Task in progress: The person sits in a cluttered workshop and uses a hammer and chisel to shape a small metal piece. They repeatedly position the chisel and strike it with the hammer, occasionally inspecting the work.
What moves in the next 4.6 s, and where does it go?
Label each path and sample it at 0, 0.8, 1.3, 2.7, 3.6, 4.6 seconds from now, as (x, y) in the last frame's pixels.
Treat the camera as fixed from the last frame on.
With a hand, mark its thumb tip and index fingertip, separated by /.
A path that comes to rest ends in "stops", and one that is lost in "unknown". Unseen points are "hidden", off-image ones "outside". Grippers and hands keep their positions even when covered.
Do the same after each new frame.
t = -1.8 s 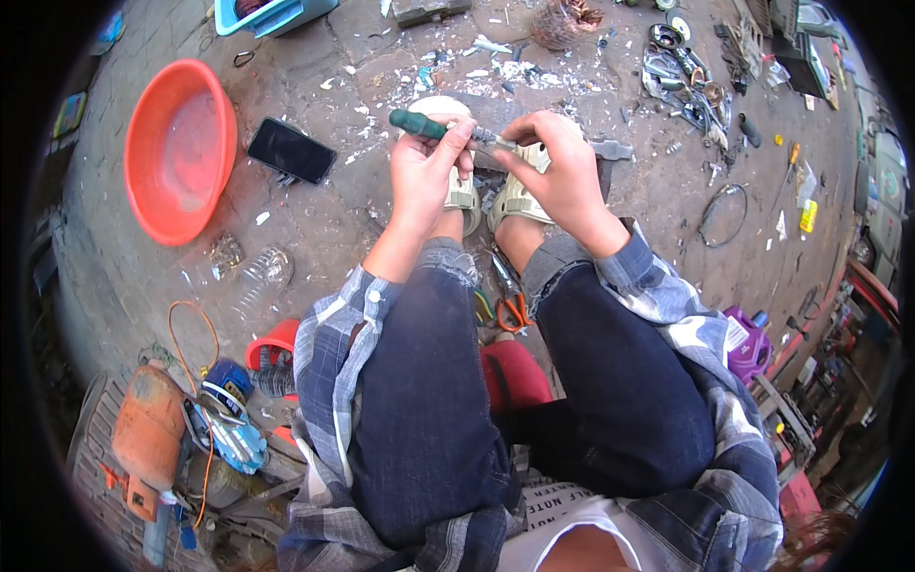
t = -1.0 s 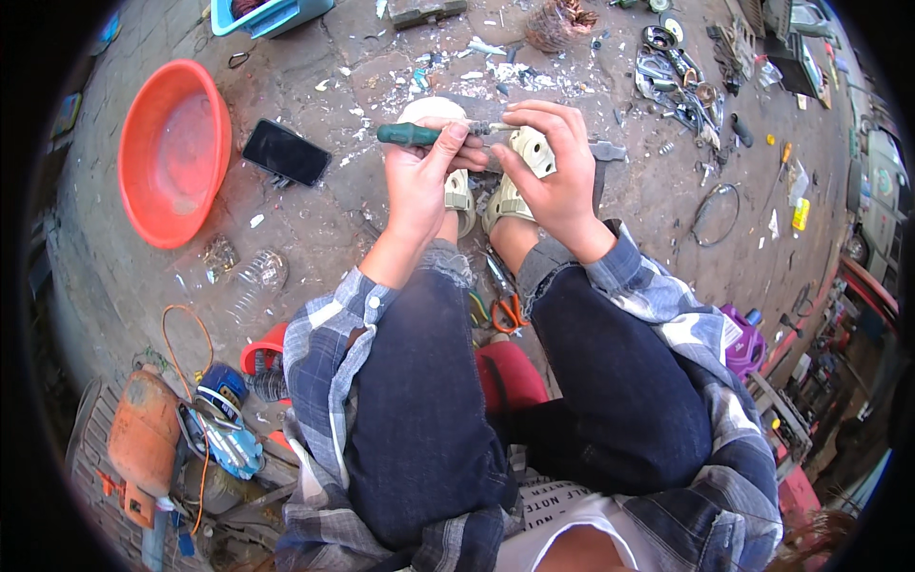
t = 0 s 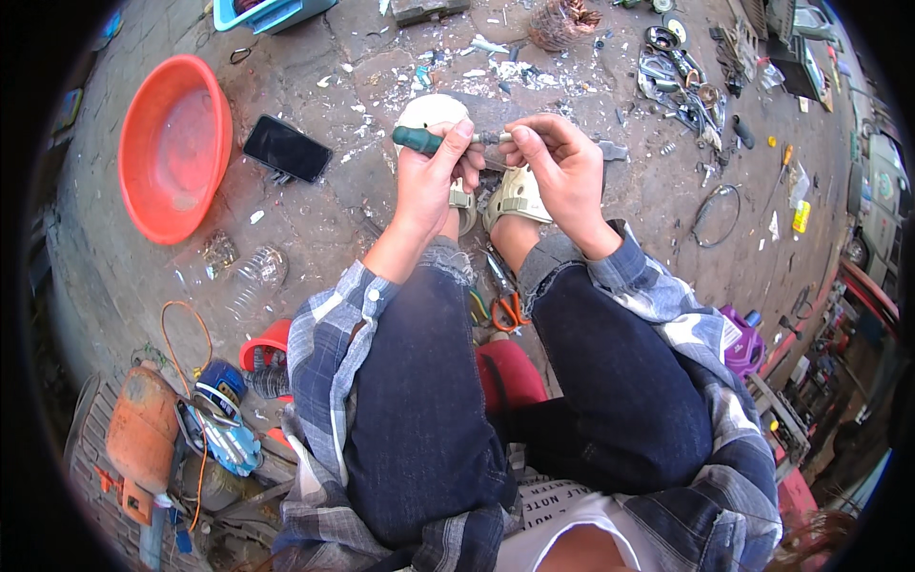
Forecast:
green-handled screwdriver: (435, 144) (411, 137) (363, 143) (334, 240) hidden hidden
small cylindrical metal piece: (490, 137) (501, 116) (489, 123) (501, 125) stops
left hand: (463, 124)/(472, 144) (430, 121)/(442, 126) (369, 132)/(387, 134) (339, 240)/(353, 257) (442, 27)/(442, 30) (461, 53)/(454, 46)
right hand: (514, 135)/(511, 129) (509, 128)/(515, 119) (505, 121)/(508, 116) (629, 287)/(641, 286) (576, 223)/(588, 219) (570, 220)/(584, 218)

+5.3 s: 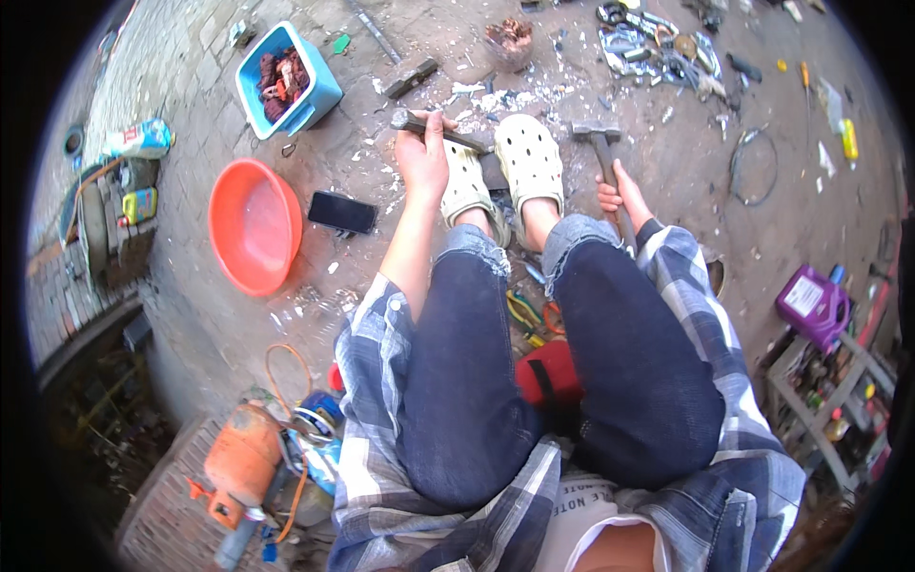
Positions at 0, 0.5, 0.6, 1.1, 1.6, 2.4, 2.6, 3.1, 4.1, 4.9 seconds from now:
steel chisel: (440, 133) (453, 115) (456, 108) (436, 128) (459, 116) (452, 132) (453, 131) (461, 112) (424, 136) (436, 140)
dark-handled hammer: (605, 160) (622, 13) (571, 27) outside (555, 20) (479, 88) (469, 5) (488, 7) (642, 162) (628, 172)
left hand: (437, 113)/(441, 121) (468, 109)/(466, 114) (469, 105)/(466, 111) (433, 108)/(442, 117) (467, 110)/(469, 117) (440, 112)/(445, 113) (451, 115)/(457, 119) (480, 108)/(475, 114) (413, 125)/(424, 124) (442, 126)/(448, 128)
right hand: (613, 163)/(596, 184) (618, 102)/(615, 123) (569, 121)/(587, 132) (510, 121)/(547, 114) (498, 160)/(523, 127) (495, 143)/(544, 143) (435, 130)/(488, 131) (462, 135)/(507, 136) (642, 192)/(650, 215) (631, 203)/(646, 220)

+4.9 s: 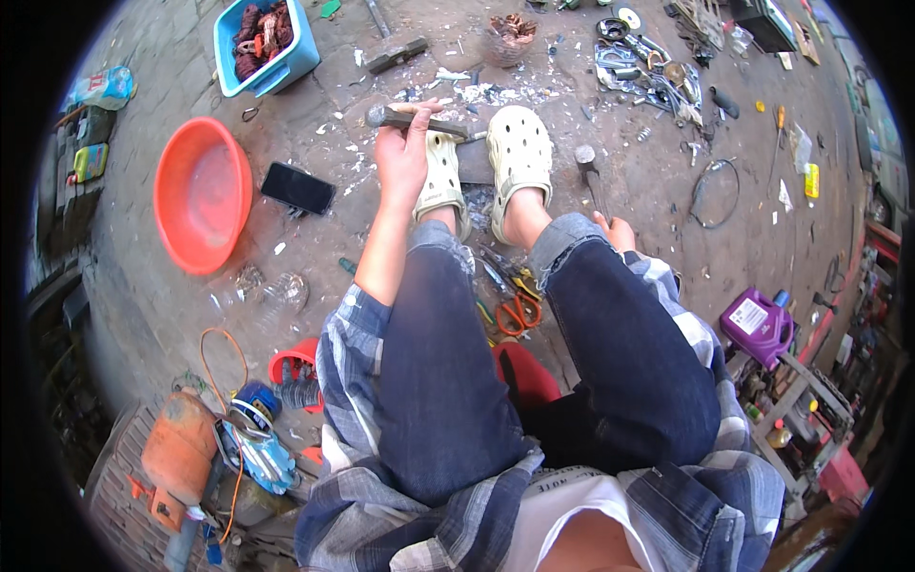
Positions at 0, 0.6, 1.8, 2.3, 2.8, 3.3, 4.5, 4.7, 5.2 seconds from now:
small cylindrical metal piece: (478, 136) (478, 136) (478, 136) (478, 136) (478, 136) (478, 136) (478, 136) (488, 129) (481, 116)
steel chisel: (417, 122) (428, 124) (433, 126) (453, 119) (441, 123) (446, 123) (420, 170) (435, 191) (443, 208)
dark-handled hammer: (592, 180) (598, 167) (457, 104) (475, 111) (474, 107) (471, 106) hidden hidden hidden
left hand: (427, 107)/(433, 110) (441, 115)/(444, 113) (453, 121)/(449, 120) (465, 116)/(453, 113) (451, 112)/(446, 114) (460, 118)/(456, 119) (416, 163)/(419, 161) (453, 189)/(455, 184) (457, 214)/(462, 207)
right hand: (593, 212)/(605, 229) (600, 198)/(606, 224) (492, 158)/(536, 162) (499, 168)/(539, 165) (518, 160)/(559, 165) (507, 158)/(548, 164) (499, 116)/(500, 105) (506, 125)/(502, 115) (520, 123)/(519, 110)

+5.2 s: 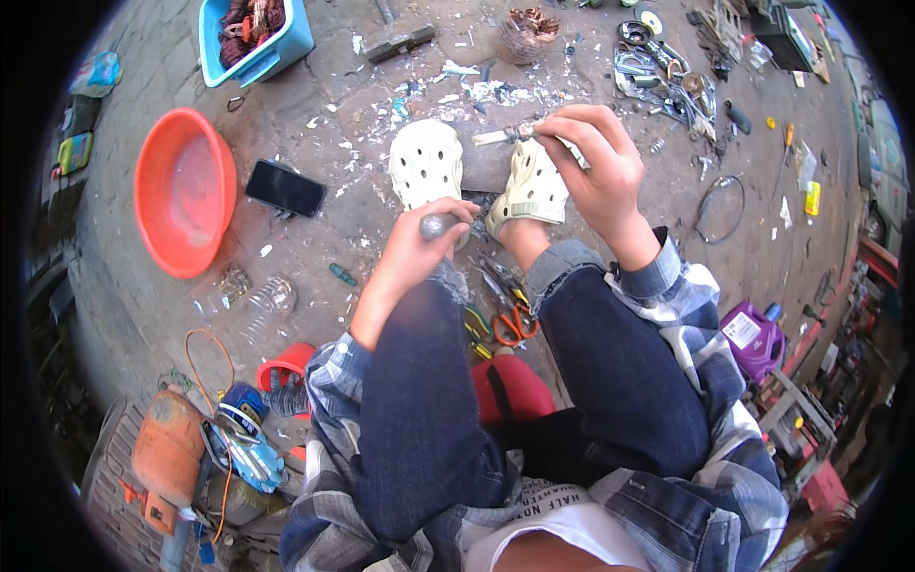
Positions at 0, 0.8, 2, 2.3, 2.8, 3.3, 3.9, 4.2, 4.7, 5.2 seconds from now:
small cylindrical metal piece: (508, 134) (505, 143) (469, 152) (468, 149) (468, 150) (474, 149) (483, 152) stops
steel chisel: (446, 222) (437, 207) (423, 194) (427, 172) (435, 160) (455, 148) (420, 150) (435, 149) (413, 146) (425, 140)
dark-handled hammer: hidden (619, 180) (619, 180) (619, 180) (619, 180) (619, 180) (605, 194) (609, 196) (634, 175) (670, 138)
left hand: (461, 228)/(467, 222) (445, 212)/(447, 201) (415, 199)/(410, 187) (425, 175)/(420, 164) (431, 155)/(428, 146) (462, 142)/(457, 136) (391, 142)/(391, 133) (412, 144)/(409, 134) (391, 133)/(389, 129) (417, 126)/(407, 123)
right hand: (545, 140)/(548, 127) (529, 151)/(534, 142) (481, 146)/(478, 141) (480, 142)/(479, 140) (481, 143)/(479, 140) (481, 140)/(480, 132) (603, 217)/(615, 225) (599, 202)/(589, 219) (634, 183)/(617, 208) (648, 163)/(645, 184)

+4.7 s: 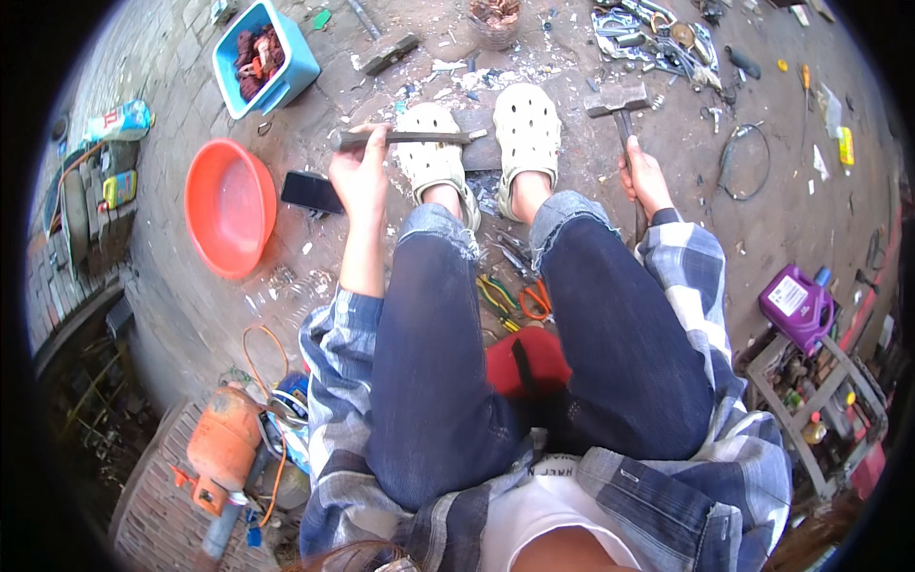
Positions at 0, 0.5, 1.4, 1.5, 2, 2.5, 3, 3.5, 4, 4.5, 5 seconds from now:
steel chisel: (403, 137) (416, 131) (423, 130) (422, 131) (421, 138) (422, 142) (419, 140) (423, 139) (419, 148) (409, 172) (416, 187)
dark-handled hammer: (625, 129) (529, 57) (341, 142) (432, 133) (268, 198) (210, 234) (201, 267) (241, 233) (471, 61) (603, 148) hidden
left hand: (382, 130)/(381, 127) (405, 120)/(399, 119) (416, 119)/(413, 120) (420, 119)/(415, 121) (417, 130)/(412, 127) (412, 137)/(409, 133) (411, 139)/(409, 135) (419, 133)/(413, 128) (408, 142)/(412, 137) (398, 170)/(402, 162) (429, 191)/(426, 182)
right hand: (630, 137)/(620, 166) (553, 91)/(579, 116) (409, 130)/(474, 107) (476, 112)/(532, 100) (332, 168)/(409, 136) (280, 208)/(364, 148) (270, 241)/(342, 162) (321, 209)/(393, 153) (525, 83)/(575, 104) (611, 169)/(631, 183) (493, 124)/(485, 114)

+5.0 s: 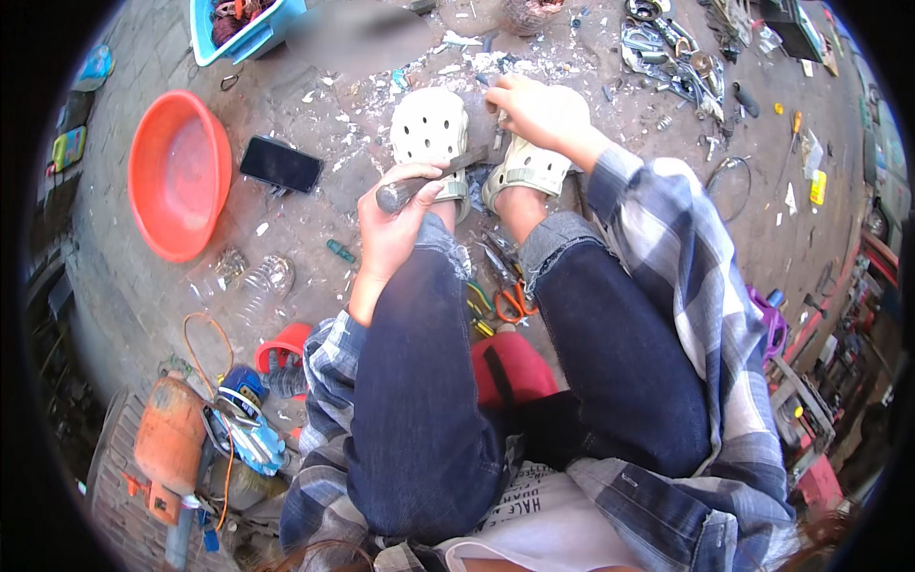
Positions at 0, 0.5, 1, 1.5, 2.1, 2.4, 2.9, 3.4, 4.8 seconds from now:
steel chisel: (425, 177) (427, 189) (433, 187) (434, 168) (459, 137) (439, 130) (406, 145) (432, 138) (441, 138)
dark-handled hammer: hidden hidden hidden hidden (578, 176) (574, 177) (565, 171) (589, 160) (635, 84)
left hand: (440, 185)/(438, 174) (438, 196)/(441, 183) (436, 199)/(438, 187) (434, 180)/(434, 167) (467, 137)/(466, 127) (438, 123)/(438, 115) (379, 134)/(384, 128) (437, 136)/(435, 129) (448, 139)/(445, 131)
right hand: (509, 116)/(501, 103) (489, 125)/(484, 112) (491, 132)/(483, 118) (488, 122)/(488, 109) (590, 212)/(602, 215) (571, 217)/(586, 219) (573, 178)/(562, 191) (588, 167)/(580, 193) (655, 121)/(635, 163)

